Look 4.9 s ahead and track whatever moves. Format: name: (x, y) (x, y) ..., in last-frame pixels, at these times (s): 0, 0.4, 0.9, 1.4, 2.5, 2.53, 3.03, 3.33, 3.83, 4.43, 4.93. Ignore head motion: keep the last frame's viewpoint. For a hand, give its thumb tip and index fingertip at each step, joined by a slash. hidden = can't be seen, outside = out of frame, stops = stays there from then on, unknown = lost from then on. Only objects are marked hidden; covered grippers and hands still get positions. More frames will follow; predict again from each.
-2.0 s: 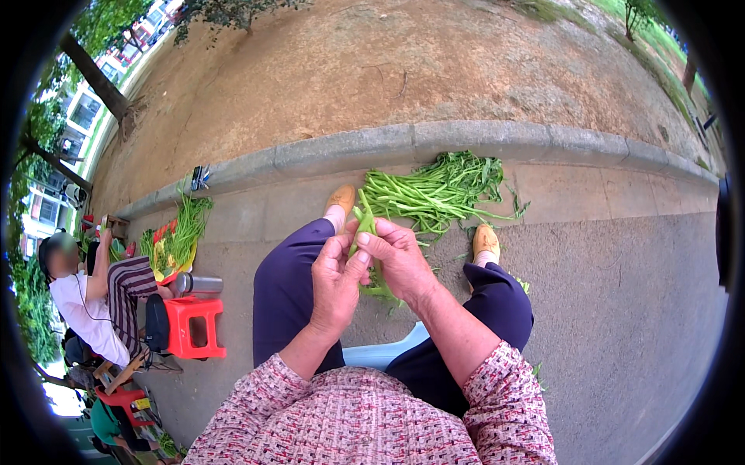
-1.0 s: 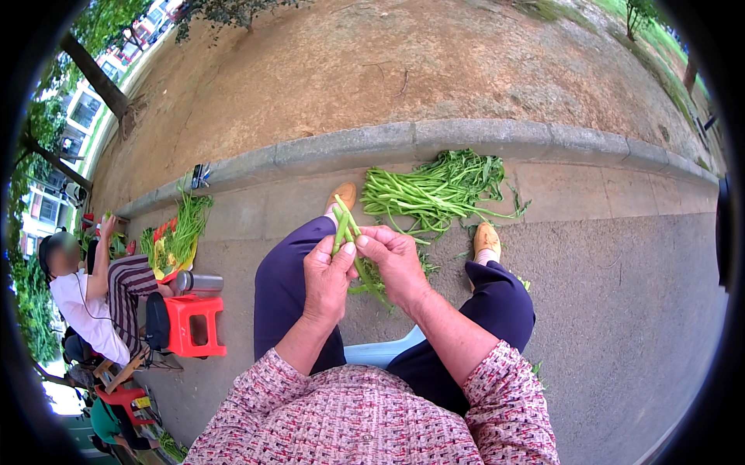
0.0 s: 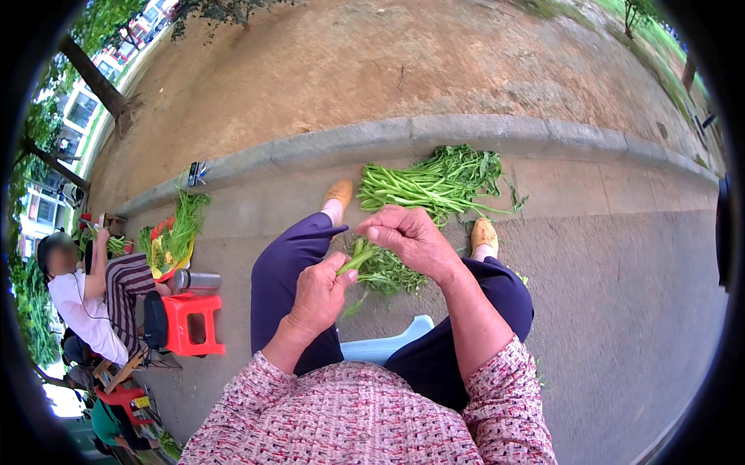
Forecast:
bunch of green water spinach stems: (355, 260) (363, 276) (343, 280) (337, 273) (299, 260) (293, 257) (234, 251) (221, 254) (216, 260) (210, 261) (205, 265)
left hand: (350, 271)/(348, 268) (356, 288)/(352, 284) (351, 286)/(354, 291) (344, 278)/(351, 279) (276, 243)/(290, 248) (266, 240)/(280, 244) (188, 241)/(200, 240) (174, 245)/(184, 243) (165, 257)/(176, 254) stops
right hand: (371, 233)/(364, 231) (379, 251)/(379, 251) (392, 220)/(397, 221) (358, 255)/(349, 240) (378, 216)/(370, 205) (381, 214)/(373, 204) (391, 206)/(384, 200) (390, 208)/(382, 202) (387, 209)/(380, 204) stops

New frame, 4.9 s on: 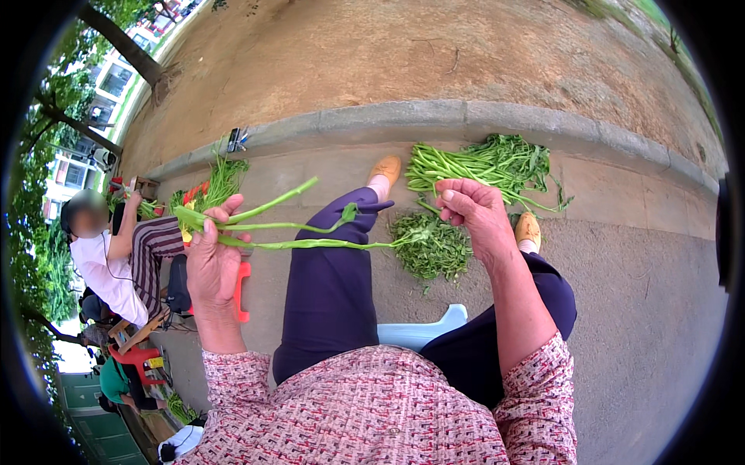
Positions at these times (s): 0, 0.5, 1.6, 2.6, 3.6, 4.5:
bunch of green water spinach stems: (247, 229) (279, 240) (328, 242) (328, 241) (322, 245) (316, 262)
long thin water spinach stem: hidden (446, 212) (446, 212) (441, 212) (402, 183) (364, 221)
left hand: (207, 220)/(221, 214) (231, 210)/(245, 217) (295, 208)/(306, 219) (293, 211)/(303, 221) (294, 209)/(305, 215) (303, 232)/(316, 224)
right hand: (447, 193)/(438, 187) (523, 159)/(517, 151) (448, 239)/(449, 221) (436, 232)/(435, 214) (400, 182)/(408, 179) (372, 222)/(384, 216)

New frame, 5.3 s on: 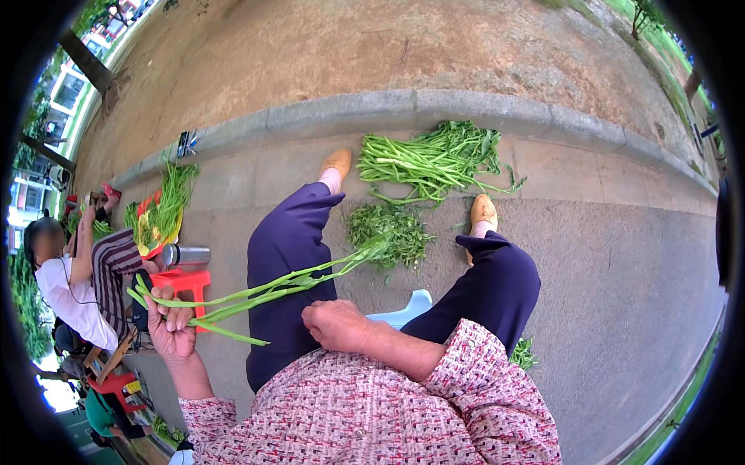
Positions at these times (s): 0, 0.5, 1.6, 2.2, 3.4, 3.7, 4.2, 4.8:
bunch of green water spinach stems: (221, 308) (211, 317) (209, 320) (210, 319) stops
long thin water spinach stem: (250, 292) (242, 302) (239, 306) (240, 304) (241, 289) hidden hidden hidden
left hand: (146, 295)/(155, 294) (134, 306)/(144, 309) (131, 310)/(141, 314) (133, 310)/(143, 313) (136, 307)/(145, 311) (127, 306)/(136, 314) stops
right hand: (317, 328)/(314, 326) (367, 297)/(364, 295) (365, 261)/(359, 246) (362, 257)/(355, 248) (375, 247)/(371, 246) (394, 237)/(391, 238) (398, 240)/(392, 239) (383, 275)/(381, 273)

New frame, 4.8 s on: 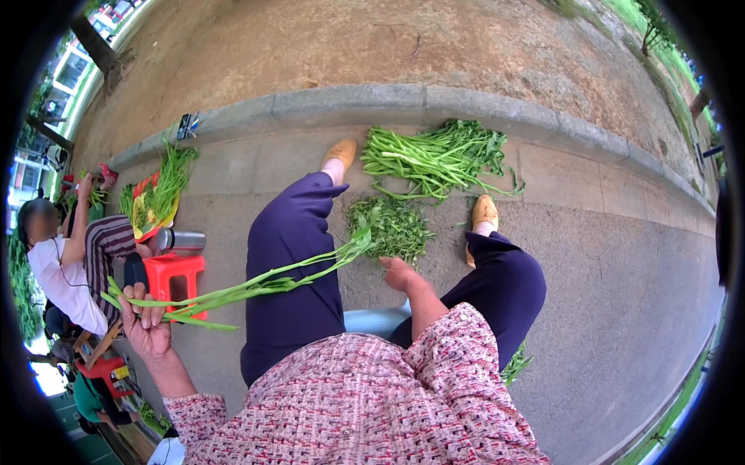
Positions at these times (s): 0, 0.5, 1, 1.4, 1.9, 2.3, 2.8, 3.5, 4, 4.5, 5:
bunch of green water spinach stems: (204, 303) (203, 301) (201, 302) (198, 304) (201, 305) (202, 306) (205, 303) (201, 274) (273, 225) stops
left hand: (120, 295)/(128, 298) (119, 294)/(128, 296) (121, 293)/(129, 295) (120, 293)/(128, 296) (116, 294)/(126, 297) (116, 295)/(126, 300) (114, 297)/(123, 301) (148, 255)/(160, 255) (282, 217)/(290, 224) (289, 230)/(297, 220) (275, 207)/(284, 219)
right hand: (380, 270)/(379, 268) (393, 261)/(392, 259) (390, 224)/(385, 222) (329, 259)/(330, 255) (306, 281)/(309, 275) (318, 271)/(320, 271) (400, 237)/(403, 237) (376, 215)/(371, 214) (322, 255)/(316, 247) (318, 263)/(316, 258) (320, 263)/(315, 255)

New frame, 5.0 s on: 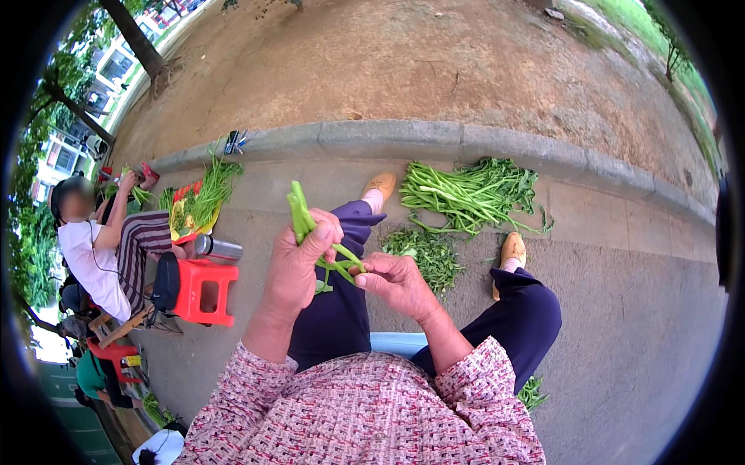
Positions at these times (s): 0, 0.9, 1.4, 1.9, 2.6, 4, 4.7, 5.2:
bunch of green water spinach stems: (320, 242) (307, 246) (330, 238) (353, 208) (358, 193) (362, 190) (353, 185) (365, 182)
thick green water spinach stem: hidden hidden hidden hidden (458, 234) (482, 156) (381, 187) (391, 182)
left hand: (326, 225)/(333, 236) (268, 197)/(289, 221) (319, 200)/(328, 215) (350, 179)/(353, 194) (358, 176)/(361, 192) (370, 180)/(372, 193) (361, 170)/(376, 167) (387, 188)/(388, 184)
right hand: (358, 280)/(354, 274) (404, 244)/(397, 239) (430, 263)/(432, 257) (440, 269)/(443, 257) (450, 246)/(448, 241) (482, 160)/(483, 164) (398, 252)/(402, 246) (394, 217)/(401, 211)

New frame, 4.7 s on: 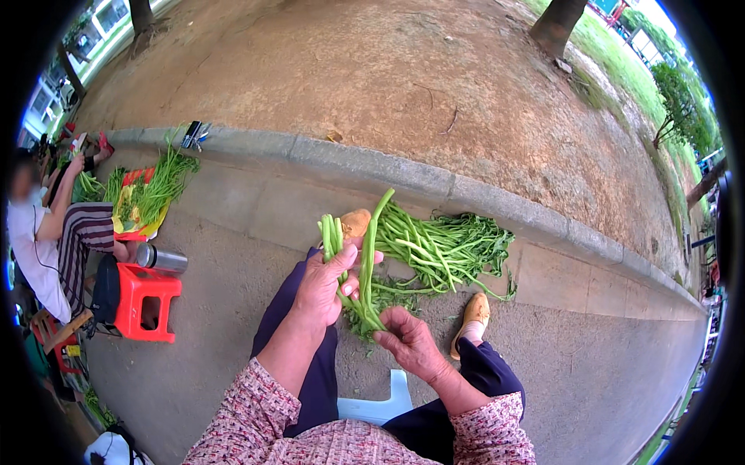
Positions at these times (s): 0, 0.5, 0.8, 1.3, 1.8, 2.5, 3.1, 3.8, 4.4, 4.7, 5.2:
bunch of green water spinach stems: (336, 258) (353, 260) (352, 261) (372, 271) (380, 274) (381, 274) (383, 276) (370, 270) (386, 280) stops
thick green water spinach stem: (368, 262) (383, 262) (379, 249) (394, 265) (398, 269) hidden hidden hidden hidden hidden hidden
left hand: (351, 245)/(365, 237) (380, 274)/(380, 267) (384, 278)/(379, 274) (395, 296)/(386, 289) (395, 300)/(390, 286) (401, 300)/(398, 278) (399, 294)/(406, 285) (388, 285)/(393, 279) (403, 293)/(407, 285) (408, 299)/(409, 291) (409, 299)/(408, 296)
right hand: (375, 335)/(380, 328) (380, 304)/(387, 295) (399, 290)/(402, 293) (400, 288)/(396, 278) (401, 290)/(393, 283) (391, 305)/(388, 300) (388, 299)/(382, 300) (398, 289)/(396, 280) (400, 290)/(406, 287) (403, 289)/(406, 289) (407, 292)/(412, 278)

